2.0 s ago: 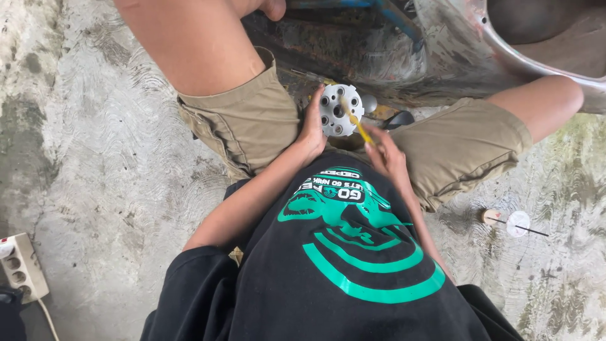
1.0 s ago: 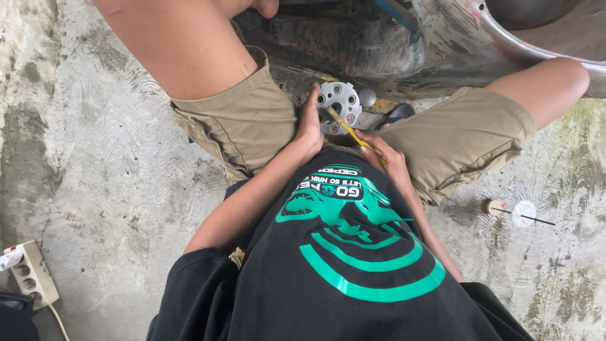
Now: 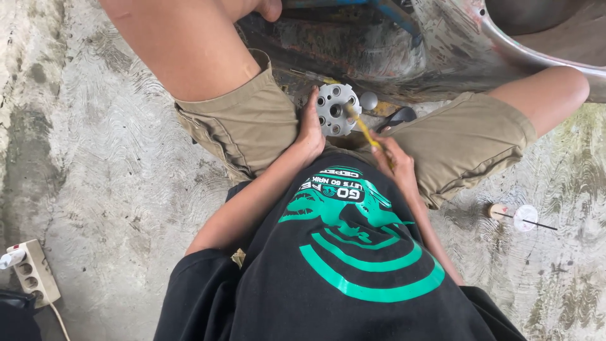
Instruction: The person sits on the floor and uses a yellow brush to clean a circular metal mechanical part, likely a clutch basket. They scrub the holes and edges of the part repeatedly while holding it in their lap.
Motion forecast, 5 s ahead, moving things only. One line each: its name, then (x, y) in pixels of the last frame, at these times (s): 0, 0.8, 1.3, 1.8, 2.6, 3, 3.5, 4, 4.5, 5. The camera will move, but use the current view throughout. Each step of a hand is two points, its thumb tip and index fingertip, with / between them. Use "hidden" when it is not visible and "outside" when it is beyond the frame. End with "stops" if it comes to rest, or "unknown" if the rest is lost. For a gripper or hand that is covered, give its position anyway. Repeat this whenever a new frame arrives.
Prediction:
yellow wire brush: (365, 132) (359, 143) (363, 147) (368, 142) (374, 127) (376, 126) (376, 131) (374, 128) (406, 112) (379, 119)
right hand: (368, 149)/(365, 139) (368, 155)/(362, 143) (373, 157)/(369, 146) (371, 160)/(366, 149) (375, 148)/(372, 138) (374, 146)/(371, 136) (382, 147)/(377, 137) (378, 147)/(373, 135) (407, 134)/(407, 116) (383, 137)/(382, 121)

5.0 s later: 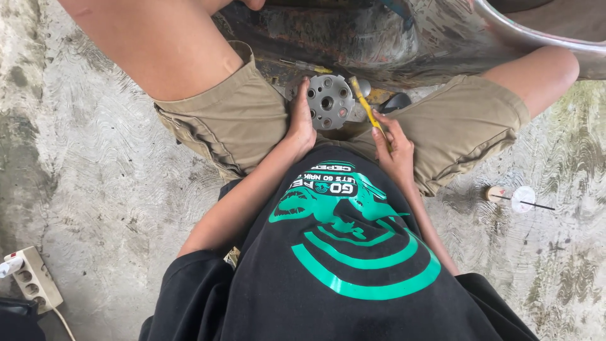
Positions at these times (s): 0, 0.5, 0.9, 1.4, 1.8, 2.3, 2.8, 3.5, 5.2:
yellow wire brush: (368, 110) (364, 110) (363, 104) (353, 121) (362, 108) (350, 124) (349, 121) (348, 120) hidden
right hand: (374, 128)/(371, 112) (372, 125)/(367, 111) (372, 126)/(368, 111) (365, 133)/(360, 121) (367, 130)/(364, 119) (361, 134)/(357, 124) stops

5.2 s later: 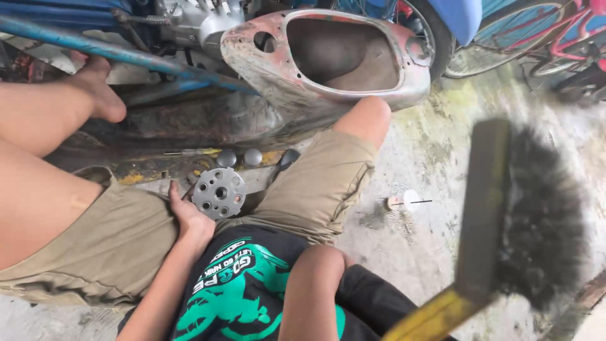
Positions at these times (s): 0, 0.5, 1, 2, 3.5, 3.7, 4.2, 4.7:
yellow wire brush: hidden hidden hidden (245, 193) (236, 192) (235, 185) (233, 190) (225, 204)
left hand: (175, 180)/(201, 179) (164, 185)/(193, 183) (165, 189)/(193, 183) (187, 175)/(204, 178) (167, 184)/(185, 186) (156, 189)/(180, 190) (156, 188)/(179, 193) (154, 186)/(171, 188)

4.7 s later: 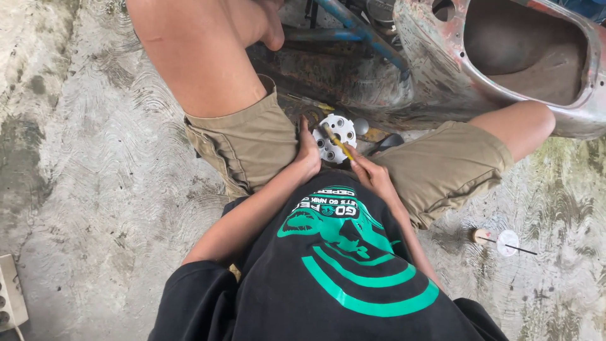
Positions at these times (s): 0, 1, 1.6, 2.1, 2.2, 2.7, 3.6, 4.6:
yellow wire brush: (345, 151) (347, 143) (346, 141) (353, 141) (349, 145) (343, 146) (346, 146) (351, 155)
left hand: (297, 111)/(303, 121) (297, 107)/(312, 121) (297, 107)/(313, 121) (296, 109)/(310, 123) (297, 109)/(308, 123) (297, 104)/(319, 116) (290, 110)/(318, 116) (293, 110)/(321, 121)
right hand: (353, 161)/(348, 147) (351, 156)/(346, 143) (351, 155)/(345, 143) (355, 154)/(350, 139) (350, 158)/(346, 145) (350, 158)/(345, 145) (348, 164)/(344, 153) (355, 173)/(349, 161)

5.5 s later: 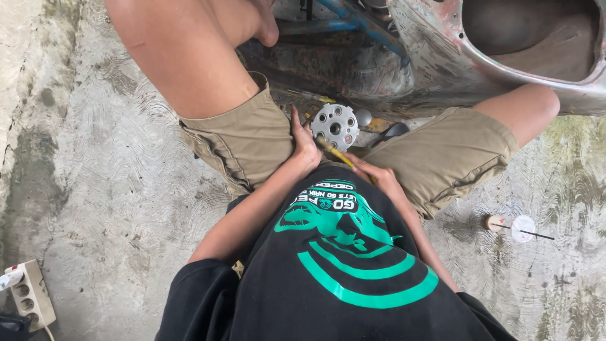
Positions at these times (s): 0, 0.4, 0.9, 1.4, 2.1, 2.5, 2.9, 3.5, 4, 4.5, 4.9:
round metal clutch part with holes: (335, 128) (348, 102) (335, 108) (334, 112) stops
yellow wire brush: (345, 159) (355, 132) (349, 142) (349, 146) (349, 148) (348, 144) (347, 141) (349, 138) (350, 140) (354, 138) (360, 134)
left hand: (288, 104)/(318, 111) (323, 76)/(334, 83) (315, 87)/(322, 91) (315, 91)/(321, 97) (314, 93)/(320, 99) (313, 94)/(319, 100) (313, 94)/(319, 101) (312, 94)/(318, 102) (311, 93)/(317, 101) (308, 92)/(316, 99) (306, 95)/(315, 102)
right hand: (351, 168)/(344, 158) (362, 146)/(354, 134) (354, 153)/(349, 146) (357, 155)/(352, 147) (354, 156)/(348, 148) (354, 156)/(349, 147) (354, 155)/(349, 146) (355, 155)/(351, 146) (357, 154)/(350, 144) (359, 152)/(353, 142) (363, 147)/(356, 134)

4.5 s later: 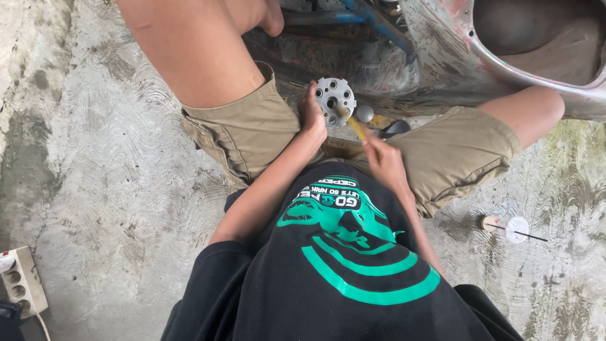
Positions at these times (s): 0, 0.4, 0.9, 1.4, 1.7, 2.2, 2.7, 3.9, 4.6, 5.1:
yellow wire brush: (358, 130) (365, 126) (360, 131) (361, 132) (360, 138) (368, 121) (368, 118) (363, 119) (359, 122) (356, 125)
left hand: (312, 81)/(320, 89) (309, 84)/(319, 92) (307, 83)/(316, 89) (309, 83)/(318, 90) (309, 86)/(318, 94) (311, 86)/(320, 95) (316, 82)/(323, 93) (327, 83)/(329, 95) (327, 87)/(328, 98) (324, 88)/(326, 98)
right hand: (363, 144)/(357, 134) (368, 140)/(360, 126) (368, 142)/(360, 132) (365, 146)/(359, 137) (370, 144)/(363, 135) (374, 138)/(366, 125) (373, 136)/(363, 128) (368, 130)/(359, 116) stops

